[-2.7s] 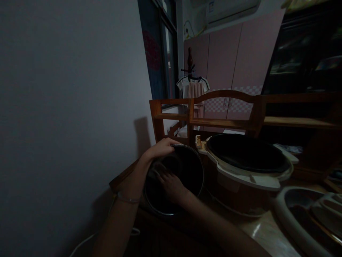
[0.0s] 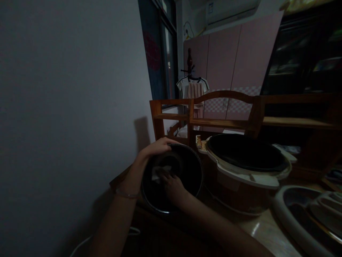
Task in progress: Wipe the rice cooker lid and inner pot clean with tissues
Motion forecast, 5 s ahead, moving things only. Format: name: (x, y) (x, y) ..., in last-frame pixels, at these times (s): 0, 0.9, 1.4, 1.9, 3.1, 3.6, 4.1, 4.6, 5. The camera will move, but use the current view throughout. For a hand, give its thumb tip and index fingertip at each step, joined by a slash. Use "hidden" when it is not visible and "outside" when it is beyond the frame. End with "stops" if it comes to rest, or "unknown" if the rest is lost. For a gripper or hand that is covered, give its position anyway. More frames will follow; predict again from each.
white tissue: (160, 173) (178, 165) (165, 164) (174, 167) (173, 196) (167, 197) (157, 201) (158, 205) (163, 202)
right hand: (163, 188)/(160, 183) (182, 182)/(178, 179) (169, 178)/(163, 170) (176, 185)/(174, 183) (184, 201)/(175, 195) (170, 191)/(164, 192) (164, 205)/(154, 202) (156, 235)/(155, 201) (170, 216)/(161, 206)

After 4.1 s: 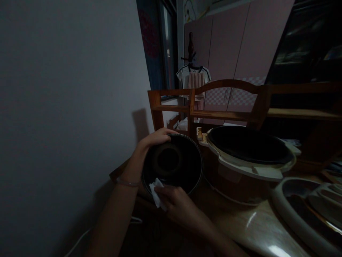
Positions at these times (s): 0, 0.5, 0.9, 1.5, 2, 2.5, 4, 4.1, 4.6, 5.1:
white tissue: (157, 193) (158, 197) (163, 193) (182, 169) (159, 190) (182, 192) (190, 183) stops
left hand: (169, 142)/(182, 137) (169, 142)/(183, 137) (169, 142)/(183, 137) (171, 142)/(185, 138) (173, 143)/(186, 141) (177, 143)/(189, 141) (173, 142)/(186, 139) stops
right hand: (163, 196)/(153, 193) (156, 225)/(155, 192) (169, 206)/(161, 197) (187, 180)/(178, 170) (159, 200)/(155, 197) (188, 205)/(180, 191) (198, 192)/(189, 182) stops

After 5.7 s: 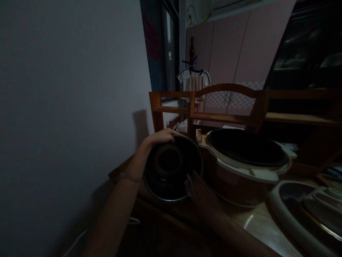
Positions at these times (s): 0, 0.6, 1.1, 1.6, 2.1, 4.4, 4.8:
gold inner pot with black interior: (173, 168) (173, 168) (172, 167) (171, 165) (166, 164) hidden (158, 179)
white tissue: (188, 184) (183, 187) (165, 192) (157, 191) (159, 191) (163, 183) (172, 175)
left hand: (172, 143)/(185, 140) (172, 142)/(185, 139) (170, 142)/(182, 138) (168, 141)/(179, 138) (161, 141)/(171, 136) unknown
right hand: (193, 195)/(187, 184) (187, 201)/(182, 187) (164, 207)/(164, 192) (157, 206)/(157, 190) (162, 203)/(161, 197) (158, 188)/(168, 186) (179, 171)/(174, 178)

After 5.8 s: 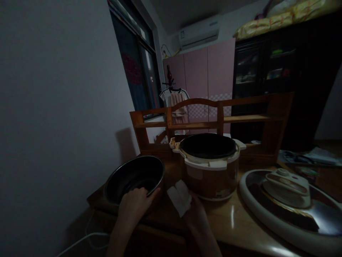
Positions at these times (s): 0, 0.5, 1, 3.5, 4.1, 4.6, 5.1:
gold inner pot with black interior: (135, 184) (137, 184) (137, 183) (148, 184) stops
white tissue: (180, 197) (181, 197) hidden hidden hidden (174, 159) (154, 158)
left hand: (157, 190)/(144, 200) (154, 201)/(145, 207) (154, 203)/(145, 209) (140, 206)/(134, 202) (137, 204)/(130, 200) (141, 203)/(135, 198) (144, 202)/(139, 198)

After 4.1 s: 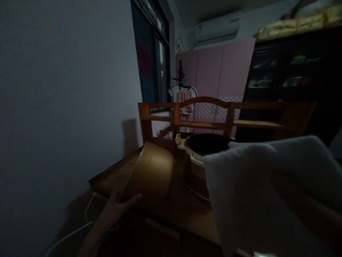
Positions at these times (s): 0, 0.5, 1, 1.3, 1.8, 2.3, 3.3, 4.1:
gold inner pot with black interior: (149, 173) (151, 174) (151, 175) (149, 176) (150, 175) (150, 175) (144, 180) (148, 180)
white tissue: hidden (186, 153) (161, 150) (170, 147) (177, 144) (176, 133) (150, 148) (155, 150)
left hand: (139, 193)/(131, 188) (142, 193)/(137, 188) (146, 193)/(141, 188) (144, 193)/(140, 188) (144, 193)/(140, 188) (142, 195)/(136, 191) (139, 196)/(132, 193) (141, 195)/(136, 190)

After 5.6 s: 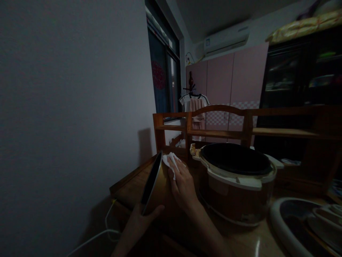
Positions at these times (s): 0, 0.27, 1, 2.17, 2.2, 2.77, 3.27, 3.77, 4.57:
gold inner pot with black interior: (164, 189) (163, 186) (157, 181) (160, 179) (160, 179) (161, 184) (167, 189) stops
white tissue: (171, 163) (169, 162) (160, 175) (181, 169) (183, 168) (183, 150) (181, 156) (184, 159) (180, 161)
left hand: (160, 204)/(153, 202) (162, 197)/(157, 196) (153, 181)/(150, 177) (153, 181)/(150, 172) (152, 182)/(149, 173) (151, 197)/(149, 186) (156, 201)/(157, 196) (159, 201)/(161, 194) (161, 197)/(163, 190)
right hand: (172, 173)/(168, 158) (170, 173)/(165, 159) (163, 190)/(153, 178) (183, 176)/(180, 162) (185, 174)/(182, 160) (189, 164)/(183, 144) (183, 158)/(177, 161) (183, 163)/(181, 152) (179, 173)/(177, 155)

